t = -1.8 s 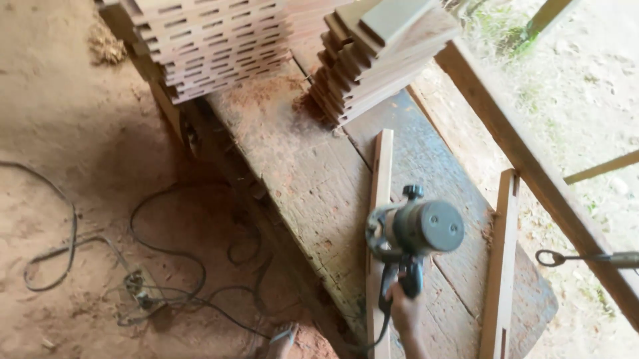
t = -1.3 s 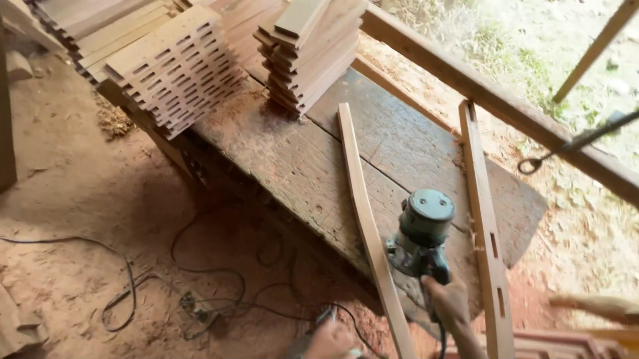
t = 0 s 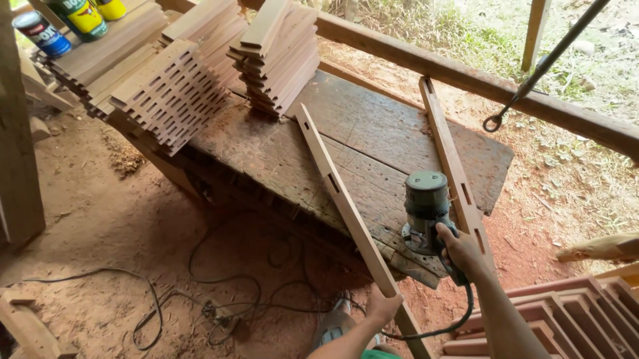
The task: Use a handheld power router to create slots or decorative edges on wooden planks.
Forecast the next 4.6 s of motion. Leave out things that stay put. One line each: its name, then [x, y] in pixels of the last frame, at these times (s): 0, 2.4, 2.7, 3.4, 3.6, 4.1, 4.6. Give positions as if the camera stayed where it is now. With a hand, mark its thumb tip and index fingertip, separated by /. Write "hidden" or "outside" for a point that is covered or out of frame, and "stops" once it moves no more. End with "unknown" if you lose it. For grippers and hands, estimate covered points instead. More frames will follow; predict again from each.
green handheld power router: [427, 211] [439, 221] [440, 221] [461, 241] [468, 247] [469, 248] [464, 240]
long slotted wooden plank: [368, 249] hidden [304, 229] [311, 230] [305, 234] [310, 236] [310, 229]
right hand: [441, 226]/[441, 245] [453, 234]/[447, 252] [453, 236]/[448, 255] [484, 267]/[472, 280] [491, 272]/[478, 282] [494, 269]/[480, 281] [486, 267]/[472, 279]

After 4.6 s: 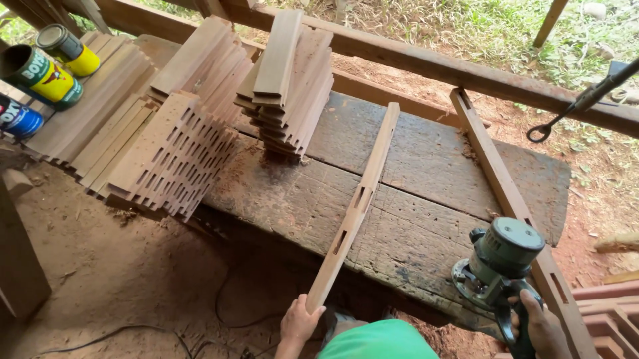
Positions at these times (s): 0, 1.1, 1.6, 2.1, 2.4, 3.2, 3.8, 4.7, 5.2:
green handheld power router: [498, 262] [510, 266] [510, 272] [510, 277] [461, 228] [428, 180] [419, 174] stops
long slotted wooden plank: [332, 265] [341, 270] [347, 259] [361, 258] [362, 256] [359, 263] [360, 270] stops
left hand: [322, 310]/[307, 304] [346, 288]/[327, 266] [364, 251]/[350, 233] [376, 237]/[364, 221] [379, 236]/[368, 222] [388, 199]/[375, 205] [383, 197]/[376, 200] stops
right hand: [528, 293]/[513, 303] [540, 290]/[528, 301] unknown

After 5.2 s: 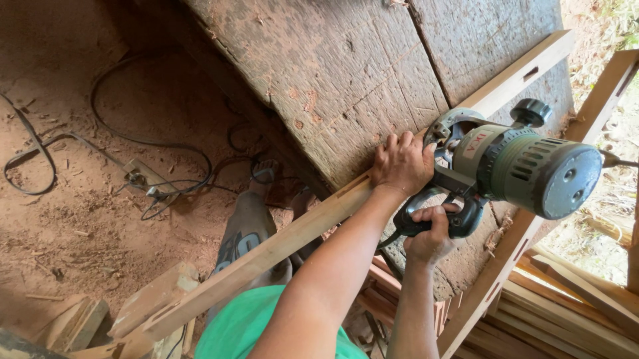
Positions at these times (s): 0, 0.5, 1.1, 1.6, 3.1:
green handheld power router: [506, 165] [504, 162] [522, 131] [546, 97] [606, 36]
long slotted wooden plank: [341, 204] [342, 203] [347, 197] [347, 195] [350, 192]
left hand: [433, 149]/[418, 144] [433, 146]/[417, 141] [432, 147]/[415, 142] [427, 147]/[414, 135] [422, 151]/[408, 135]
right hand: [439, 208]/[449, 206] [437, 205]/[448, 202] [463, 178]/[468, 178] [494, 145]/[499, 145] [556, 86]/[560, 88]

